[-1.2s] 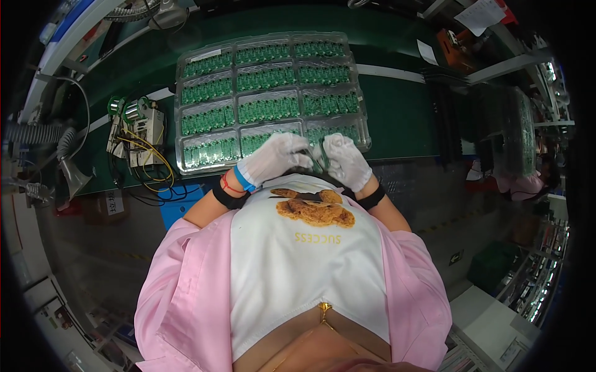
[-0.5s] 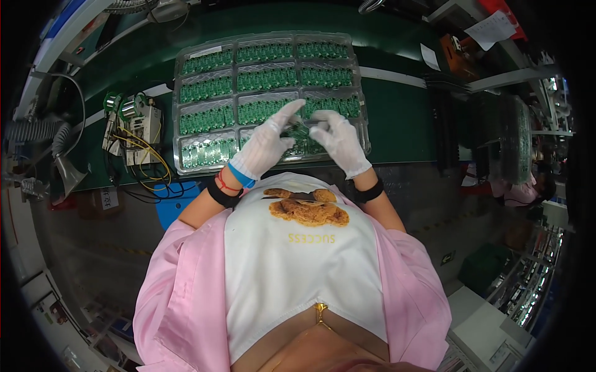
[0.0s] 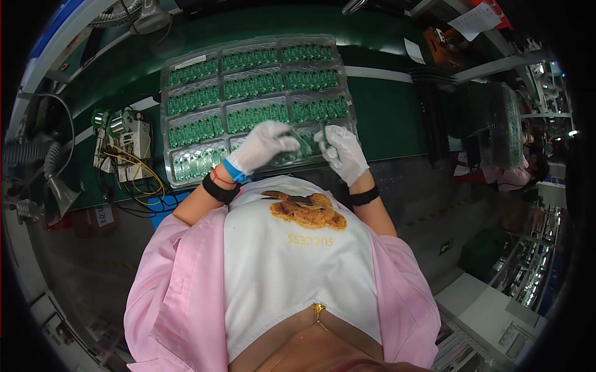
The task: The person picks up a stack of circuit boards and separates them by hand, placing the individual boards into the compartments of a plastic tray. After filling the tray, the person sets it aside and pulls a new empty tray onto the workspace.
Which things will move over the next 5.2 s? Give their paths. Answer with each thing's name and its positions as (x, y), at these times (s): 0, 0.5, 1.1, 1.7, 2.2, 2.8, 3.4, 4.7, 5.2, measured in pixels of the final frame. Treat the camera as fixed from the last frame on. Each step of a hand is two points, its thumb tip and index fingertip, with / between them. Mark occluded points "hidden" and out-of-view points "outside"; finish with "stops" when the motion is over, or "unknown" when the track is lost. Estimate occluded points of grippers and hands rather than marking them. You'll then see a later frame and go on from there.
stack of green circuit boards: (299, 140) (279, 129) (306, 143) (300, 127) (300, 128) (308, 133) (299, 127) (295, 126) hidden
left hand: (292, 151)/(289, 137) (276, 137)/(266, 116) (304, 152)/(298, 140) (293, 144)/(282, 135) (298, 136)/(294, 125) (305, 146)/(300, 128) (298, 136)/(297, 129) (301, 133)/(301, 130) (320, 133)/(317, 122)
right hand: (319, 137)/(320, 130) (316, 137)/(322, 129) (324, 135)/(323, 134) (317, 134)/(325, 127) (330, 135)/(330, 133) (316, 142)/(318, 132) (339, 133)/(340, 131) (347, 137)/(352, 138) (323, 135)/(325, 126)

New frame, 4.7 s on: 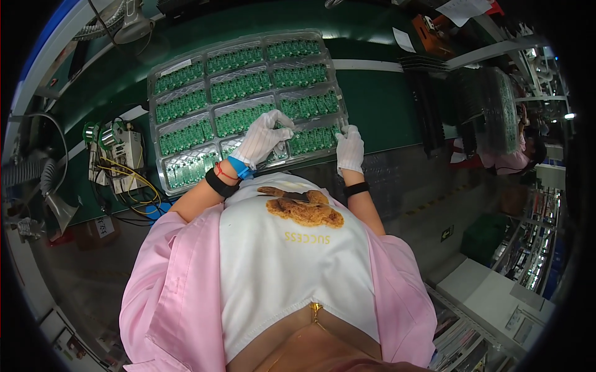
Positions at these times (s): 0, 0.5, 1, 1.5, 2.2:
empty clear plastic tray: (378, 179) (378, 179) (378, 179) (378, 179) (375, 194)
left hand: (291, 132)/(290, 129) (309, 131)/(306, 120) (278, 136)/(289, 121) (321, 180)/(319, 176) (322, 192)/(319, 195)
right hand: (339, 132)/(344, 132) (313, 133)/(315, 123) (346, 134)/(350, 134) (358, 169)/(364, 168) (340, 218)/(346, 220)

